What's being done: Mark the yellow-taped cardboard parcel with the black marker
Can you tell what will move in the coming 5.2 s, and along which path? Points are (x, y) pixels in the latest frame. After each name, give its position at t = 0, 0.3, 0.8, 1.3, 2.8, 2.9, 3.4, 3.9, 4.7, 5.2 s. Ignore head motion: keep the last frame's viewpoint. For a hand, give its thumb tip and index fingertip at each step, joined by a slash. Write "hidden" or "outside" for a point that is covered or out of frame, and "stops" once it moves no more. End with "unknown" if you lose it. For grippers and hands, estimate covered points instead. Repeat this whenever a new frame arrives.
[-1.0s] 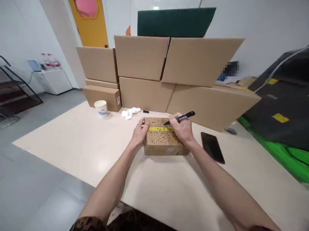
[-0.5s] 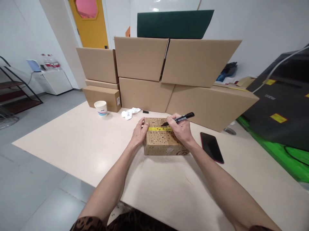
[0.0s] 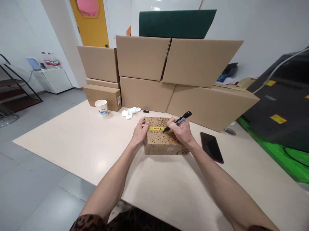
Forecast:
yellow-taped cardboard parcel: (164, 137) (164, 137) (164, 137) (164, 137) (174, 133) (174, 135) (174, 136) (174, 136) (170, 135) (171, 134)
black marker: (178, 121) (172, 123) (169, 122) (168, 120) hidden hidden hidden hidden hidden hidden
smartphone with red case: (211, 148) (211, 148) (211, 148) (211, 148) (211, 148) (211, 148) (209, 145) (209, 144) (195, 141) (169, 139)
left hand: (148, 121)/(145, 117) (148, 121)/(145, 117) (146, 120)/(146, 117) (146, 120)/(146, 117) (150, 118)/(149, 111) (152, 122)/(148, 113) (154, 124)/(149, 114) stops
right hand: (168, 123)/(171, 128) (161, 122)/(165, 128) (156, 123)/(161, 128) (157, 120)/(161, 126) (199, 132)/(194, 126) (199, 133)/(194, 126) (201, 141)/(214, 139) (201, 143)/(215, 140) (201, 142)/(205, 133) (174, 139)/(178, 131)

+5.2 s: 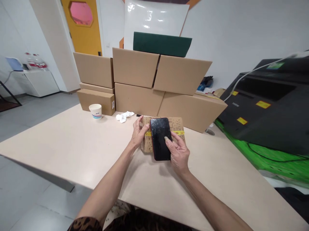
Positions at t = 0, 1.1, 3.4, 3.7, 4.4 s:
yellow-taped cardboard parcel: (163, 135) (164, 135) hidden (160, 132) (153, 122)
smartphone with red case: (161, 139) (159, 135) (182, 146) (183, 147) (190, 144)
right hand: (166, 138)/(168, 132) (163, 136)/(167, 130) (181, 146)/(184, 146) (186, 137)/(181, 137) (183, 117)/(173, 118)

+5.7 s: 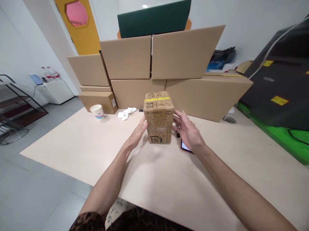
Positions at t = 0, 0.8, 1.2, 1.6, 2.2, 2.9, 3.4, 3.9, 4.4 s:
yellow-taped cardboard parcel: (159, 118) (163, 122) (165, 129) (165, 127) (166, 127) (164, 123) (153, 115) (170, 124) (168, 123)
left hand: (147, 121)/(153, 116) (155, 126)/(145, 110) (150, 120)/(152, 117) (152, 124)/(145, 111) (153, 125)/(150, 124) (146, 124)/(140, 109) (139, 117)/(141, 111) (139, 115)/(155, 116) (140, 122)/(145, 108)
right hand: (183, 111)/(170, 110) (186, 107)/(176, 106) (185, 109)/(175, 107) (175, 113)/(169, 113) (176, 116)/(178, 112) (184, 110)/(173, 110) (179, 114)/(168, 115) (191, 126)/(181, 119) (192, 132)/(181, 121)

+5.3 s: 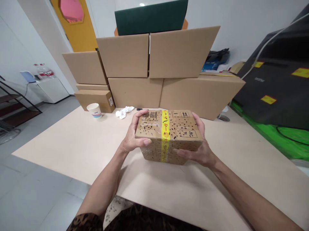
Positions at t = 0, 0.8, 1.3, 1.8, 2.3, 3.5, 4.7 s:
yellow-taped cardboard parcel: (167, 135) (171, 139) (178, 147) (166, 148) (180, 138) (168, 135) (190, 154)
left hand: (148, 145)/(147, 111) (167, 165)/(170, 120) (169, 161)/(169, 113) (151, 140)/(147, 122) (160, 141)/(155, 124) (144, 135)/(148, 129) (152, 171)/(156, 127)
right hand: (175, 152)/(189, 112) (175, 161)/(186, 109) (187, 155)/(195, 106) (190, 135)/(185, 113) (197, 136)/(186, 132) (182, 154)/(194, 133) (205, 192)/(249, 145)

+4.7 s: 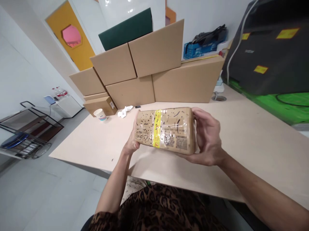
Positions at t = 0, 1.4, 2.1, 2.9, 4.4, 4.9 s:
yellow-taped cardboard parcel: (164, 130) (160, 126) (159, 122) (163, 126) (166, 126) (153, 131)
left hand: (136, 145)/(144, 117) (144, 126)/(148, 121) (131, 125)/(145, 123) (138, 140)/(138, 119) unknown
right hand: (177, 155)/(194, 112) (171, 131)/(177, 111) (182, 117)/(167, 115) (181, 122)/(168, 115) (171, 141)/(170, 121) (169, 140)/(167, 116)

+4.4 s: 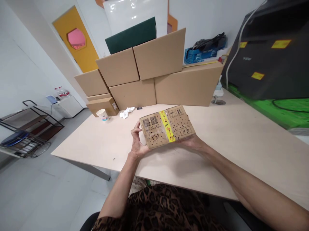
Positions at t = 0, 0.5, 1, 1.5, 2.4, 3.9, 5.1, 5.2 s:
yellow-taped cardboard parcel: (167, 127) (155, 131) (166, 123) (164, 121) (162, 115) (157, 116) (151, 133) (151, 134)
right hand: (172, 141)/(171, 122) (170, 140)/(168, 118) (180, 120)/(169, 120) (177, 122)/(174, 117) (184, 116)/(171, 123) (167, 137)/(162, 126) (179, 118)/(178, 118) (177, 118)/(174, 119)

